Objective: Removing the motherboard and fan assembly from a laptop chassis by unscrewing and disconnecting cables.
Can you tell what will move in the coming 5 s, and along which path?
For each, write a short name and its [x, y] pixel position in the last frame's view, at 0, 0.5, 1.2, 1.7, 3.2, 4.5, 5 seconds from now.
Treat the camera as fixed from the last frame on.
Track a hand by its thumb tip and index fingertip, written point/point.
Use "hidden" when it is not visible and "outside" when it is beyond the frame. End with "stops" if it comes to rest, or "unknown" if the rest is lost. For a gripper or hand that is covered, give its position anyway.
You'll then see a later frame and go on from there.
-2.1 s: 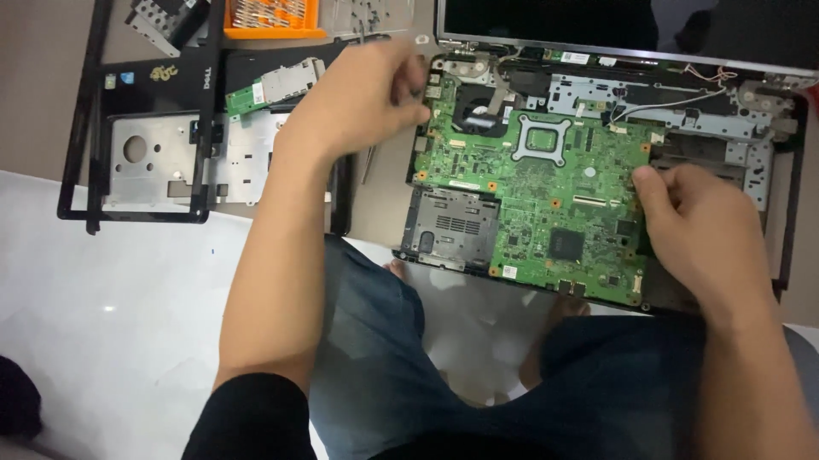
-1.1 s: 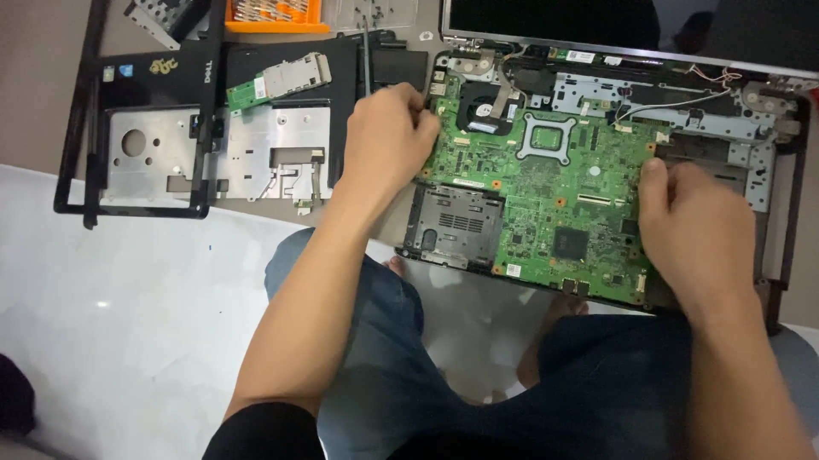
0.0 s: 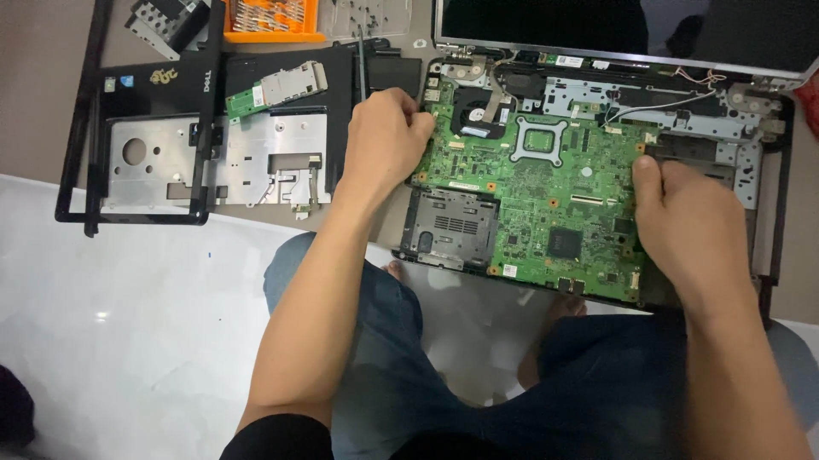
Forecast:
green motherboard: [543, 193] [517, 186] [546, 215] [552, 212] [557, 186] [542, 191] [542, 190]
left hand: [420, 119]/[412, 120] [426, 118]/[419, 121] [424, 120]/[420, 126] [421, 124]/[426, 125] [448, 120]/[444, 111] [478, 206]/[482, 128] [479, 195]/[483, 131]
right hand: [649, 166]/[658, 201] [512, 194]/[538, 187] [459, 201]/[475, 128] [465, 209]/[485, 133] [671, 178]/[664, 180] [640, 187]/[639, 186] [639, 185]/[635, 186]

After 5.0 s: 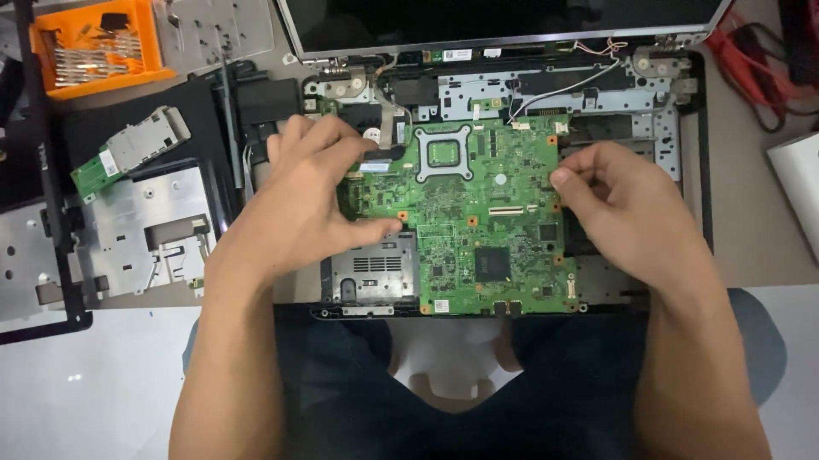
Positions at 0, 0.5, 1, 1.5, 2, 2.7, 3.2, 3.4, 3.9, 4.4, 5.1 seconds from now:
green motherboard: [458, 208] [459, 210] [458, 211] [462, 209] [467, 213] [462, 212] [474, 221] [473, 221] [473, 216] stops
left hand: [388, 230]/[376, 154] [390, 233]/[376, 154] [393, 230]/[373, 161] [417, 231]/[372, 168] [509, 320]/[518, 249] [502, 307]/[479, 239] [474, 305]/[443, 285] [466, 304]/[437, 282] [497, 343]/[507, 327] [498, 323]/[508, 301] [501, 319]/[510, 289]
right hand: [563, 183]/[561, 181] [564, 185]/[559, 182] [562, 184]/[567, 182] [544, 262]/[571, 204] [531, 293]/[576, 205] [520, 268]/[584, 201] [527, 303]/[629, 238] [529, 298]/[618, 248] [530, 289]/[596, 278] [527, 283]/[600, 286] [528, 291]/[582, 259]

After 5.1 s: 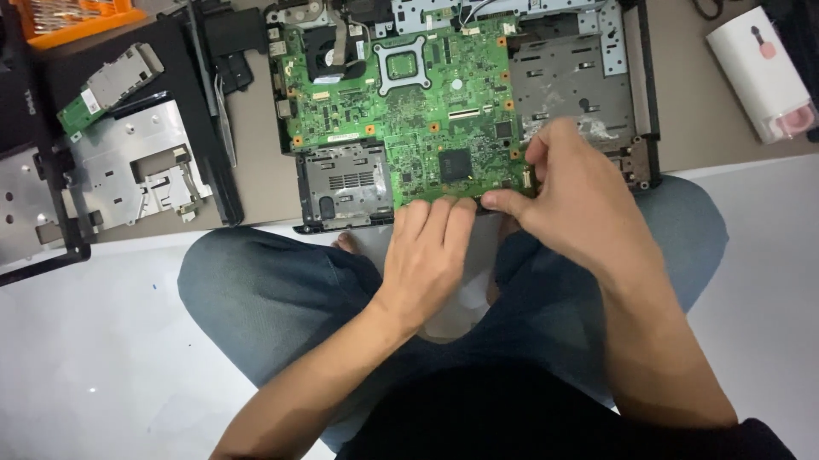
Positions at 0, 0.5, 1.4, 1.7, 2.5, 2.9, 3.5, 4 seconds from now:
black Dell laptop: [463, 100] [463, 100] [463, 100] [463, 100] [463, 100] [468, 44] [460, 40] [471, 52]
left hand: [467, 227]/[471, 195] [469, 219]/[473, 195] [446, 174]/[374, 92] [434, 172]/[361, 88] [396, 40]/outside outside outside [206, 20]/outside
right hand: [493, 204]/[539, 167] [495, 207]/[527, 151] [474, 132]/[481, 65] [472, 127]/[480, 59] unknown

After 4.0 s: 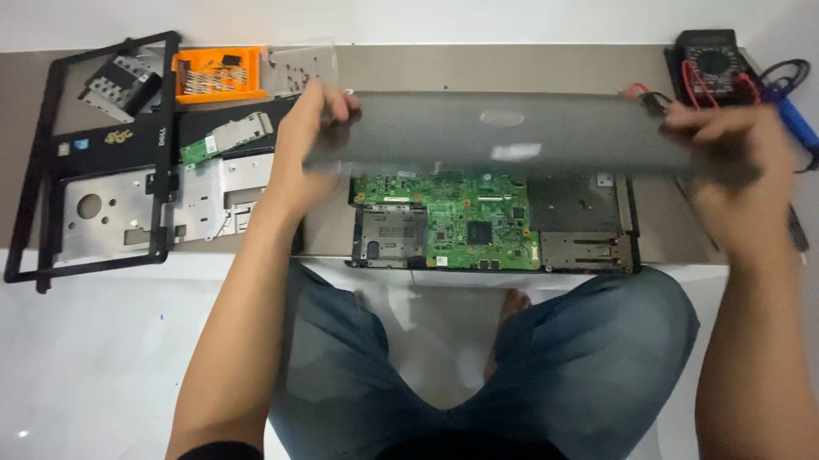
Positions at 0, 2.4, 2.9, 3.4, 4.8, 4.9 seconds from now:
black Dell laptop: [496, 179] [502, 205] [502, 205] [502, 205] [484, 183] [491, 183]
left hand: [342, 141]/[339, 124] [437, 347]/[429, 337] [455, 371]/[455, 361] [554, 427]/[550, 418] [508, 289]/[531, 221] [504, 248]/[524, 214]

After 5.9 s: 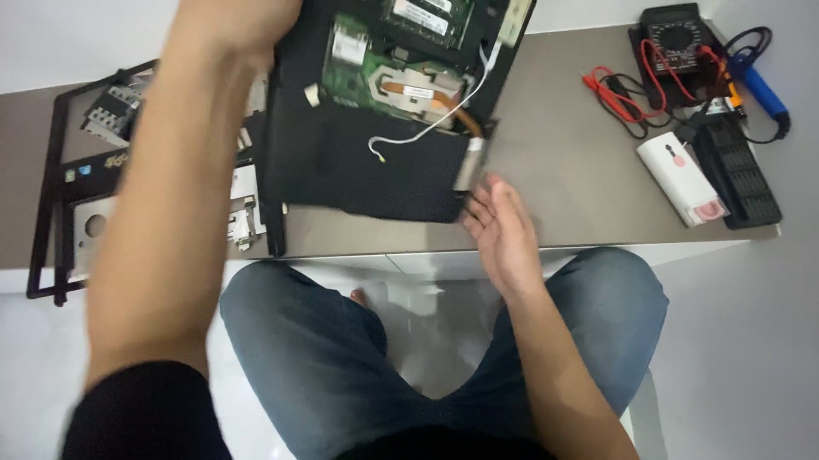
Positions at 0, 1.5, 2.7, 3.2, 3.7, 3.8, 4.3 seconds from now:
black Dell laptop: [390, 96] [472, 205] [473, 208] [457, 214] [448, 223] stops
slim gray screwdriver: [270, 160] [270, 160] hidden hidden [426, 182] [440, 182] [439, 183]
left hand: outside [458, 279]/[469, 283] [256, 154]/[247, 156] [271, 151]/[256, 151] [424, 191]/[441, 179] [425, 184]/[442, 181] [425, 185]/[438, 184]
right hand: [500, 189]/[483, 175] [572, 106]/[574, 106] [558, 109]/[581, 126] [534, 105]/[557, 127] [518, 116]/[542, 133] stops

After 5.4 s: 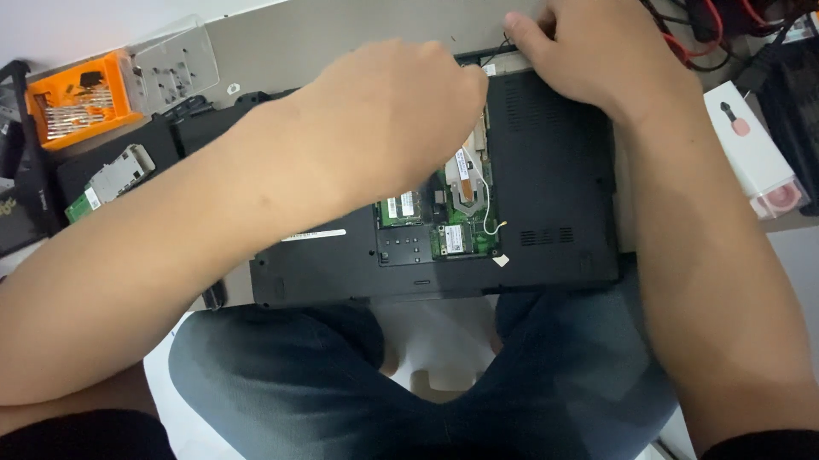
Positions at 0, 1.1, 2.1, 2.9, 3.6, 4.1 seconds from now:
slim gray screwdriver: hidden hidden [374, 150] [367, 129] [428, 137] hidden
left hand: [422, 124]/[433, 108] [418, 125]/[415, 121] [370, 169]/[384, 145] [377, 148]/[385, 124] [413, 134]/[394, 134] [447, 106]/[398, 101]
right hand: [521, 23]/[549, 38] [521, 20]/[551, 40] [531, 17]/[556, 30] [554, 9]/[574, 13] [540, 15]/[566, 44] [543, 14]/[567, 37]

